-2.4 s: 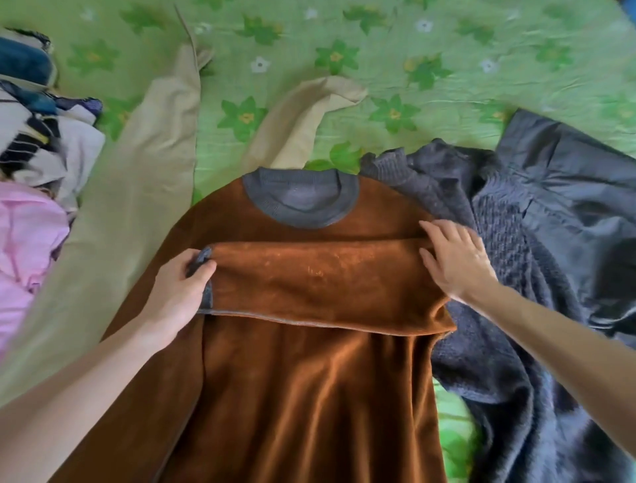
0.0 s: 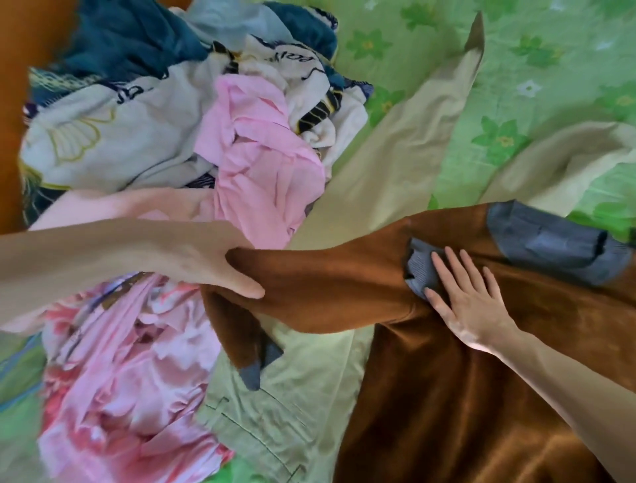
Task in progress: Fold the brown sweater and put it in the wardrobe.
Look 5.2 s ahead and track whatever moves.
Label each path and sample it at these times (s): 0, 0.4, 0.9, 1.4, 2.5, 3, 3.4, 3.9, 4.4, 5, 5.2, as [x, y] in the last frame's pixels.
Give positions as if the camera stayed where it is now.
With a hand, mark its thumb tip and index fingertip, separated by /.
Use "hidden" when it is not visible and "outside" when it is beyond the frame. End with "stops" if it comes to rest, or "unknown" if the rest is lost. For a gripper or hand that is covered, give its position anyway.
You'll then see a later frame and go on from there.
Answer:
brown sweater with grey trim: [497, 378] [451, 362] [385, 345] [375, 317] [551, 400] [519, 399] [521, 392] [527, 380] [519, 380] [513, 373] [510, 375]
left hand: [271, 300]/[247, 296] [216, 249]/[175, 231] [151, 290]/[123, 292] [145, 255]/[142, 257] [413, 227]/[378, 249] [464, 226]/[430, 228] [444, 229]/[409, 230] [447, 226]/[415, 231] [451, 236]/[426, 237] [441, 225]/[430, 205] [442, 224]/[450, 203]
right hand: [433, 289]/[440, 252] [374, 262]/[373, 236] [278, 213]/[292, 215] [219, 288]/[213, 236] outside outside [624, 375]/[631, 357] outside outside outside outside

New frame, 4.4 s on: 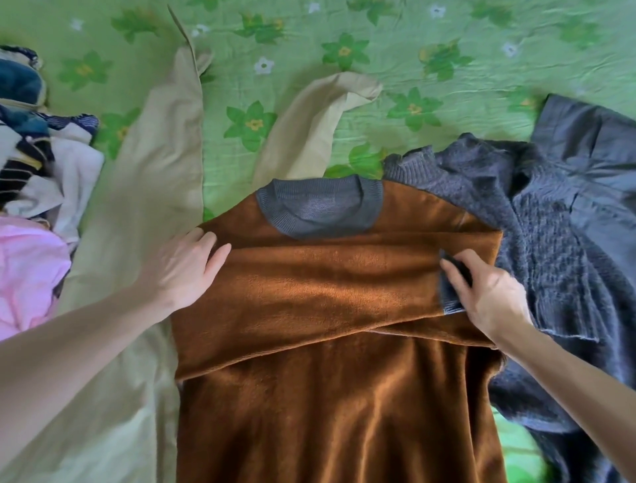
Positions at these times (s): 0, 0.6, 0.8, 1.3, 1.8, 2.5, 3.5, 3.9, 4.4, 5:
brown sweater with grey trim: [333, 354] [335, 345] [335, 348] [342, 375] [337, 391] [355, 467] outside outside outside [357, 456]
left hand: [224, 245]/[203, 257] [218, 236]/[201, 220] [219, 234]/[220, 208] [191, 271]/[207, 266] [281, 326]/[275, 277] outside/[268, 449] outside outside outside outside
right hand: [443, 265]/[454, 269] [408, 224]/[413, 189] [398, 211]/[394, 186] [450, 267]/[446, 256] [392, 308]/[388, 263] outside/[436, 427] outside outside outside [571, 477]/outside

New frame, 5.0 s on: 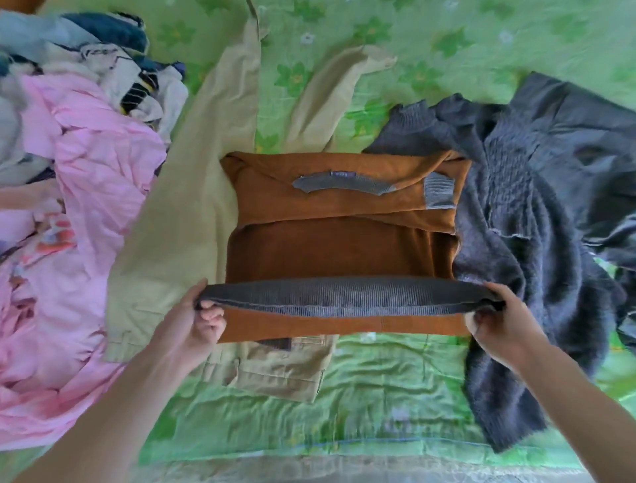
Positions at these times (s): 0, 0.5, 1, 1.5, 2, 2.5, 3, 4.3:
brown sweater with grey trim: [346, 249] [340, 237] [342, 237] [344, 240] [348, 235] [350, 224] [346, 213] [349, 213]
left hand: [211, 282]/[206, 297] [227, 243]/[240, 238] [275, 273]/[277, 244] [255, 331]/[273, 273] [207, 332]/[248, 282] [229, 260]/[243, 258] [222, 170]/[226, 184] [353, 218]/[346, 185]
right hand: [479, 286]/[478, 290] [469, 251]/[445, 247] [422, 259]/[423, 235] [439, 326]/[441, 272] [482, 317]/[462, 271] [500, 259]/[489, 249] [468, 180]/[468, 187] [421, 199]/[434, 175]

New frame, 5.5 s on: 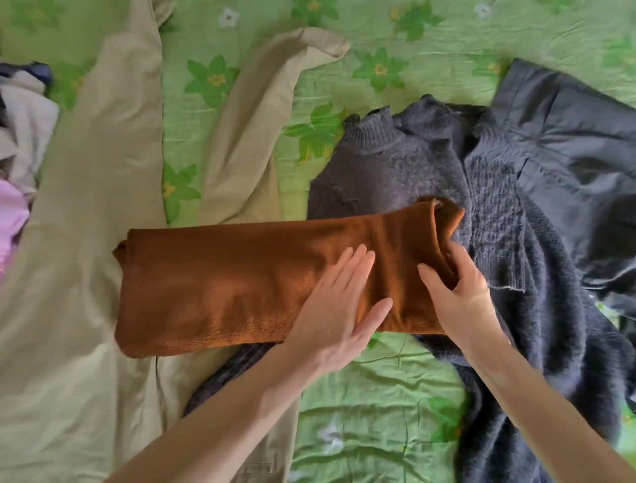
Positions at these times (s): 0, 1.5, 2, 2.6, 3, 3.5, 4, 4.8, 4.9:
brown sweater with grey trim: [288, 282] [198, 284] [202, 285] [187, 314] hidden hidden hidden hidden hidden
left hand: [388, 297]/[370, 249] [179, 283]/[158, 242] [166, 275]/[116, 267] [134, 284]/[124, 296] unknown
right hand: [420, 265]/[424, 249] [223, 282]/[238, 237] [225, 268]/[277, 224] [207, 285]/[258, 244] unknown

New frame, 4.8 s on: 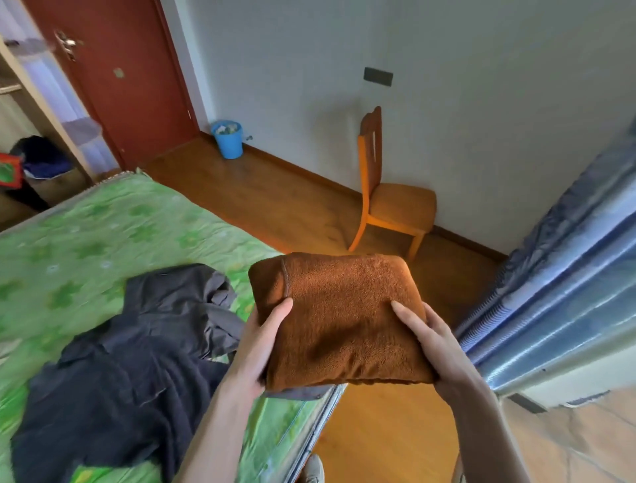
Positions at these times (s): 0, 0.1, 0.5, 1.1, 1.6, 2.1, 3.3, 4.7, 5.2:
brown sweater with grey trim: [343, 319] [352, 292] [389, 239] [455, 167] [433, 141] [362, 107] [238, 69] [91, 55] [54, 49]
left hand: [293, 298]/[289, 290] [307, 271]/[301, 265] [354, 215]/[347, 209] [430, 151]/[421, 150] [408, 129]/[401, 131] [341, 98]/[331, 107] [223, 62]/[217, 72] [73, 53]/[69, 61] [34, 43]/[32, 46]
right hand: [390, 302]/[394, 298] [409, 269]/[401, 276] [438, 230]/[430, 239] [490, 157]/[483, 165] [459, 129]/[454, 135] [378, 91]/[374, 99] [245, 56]/[243, 65] [94, 39]/[97, 53] [58, 37]/[62, 50]

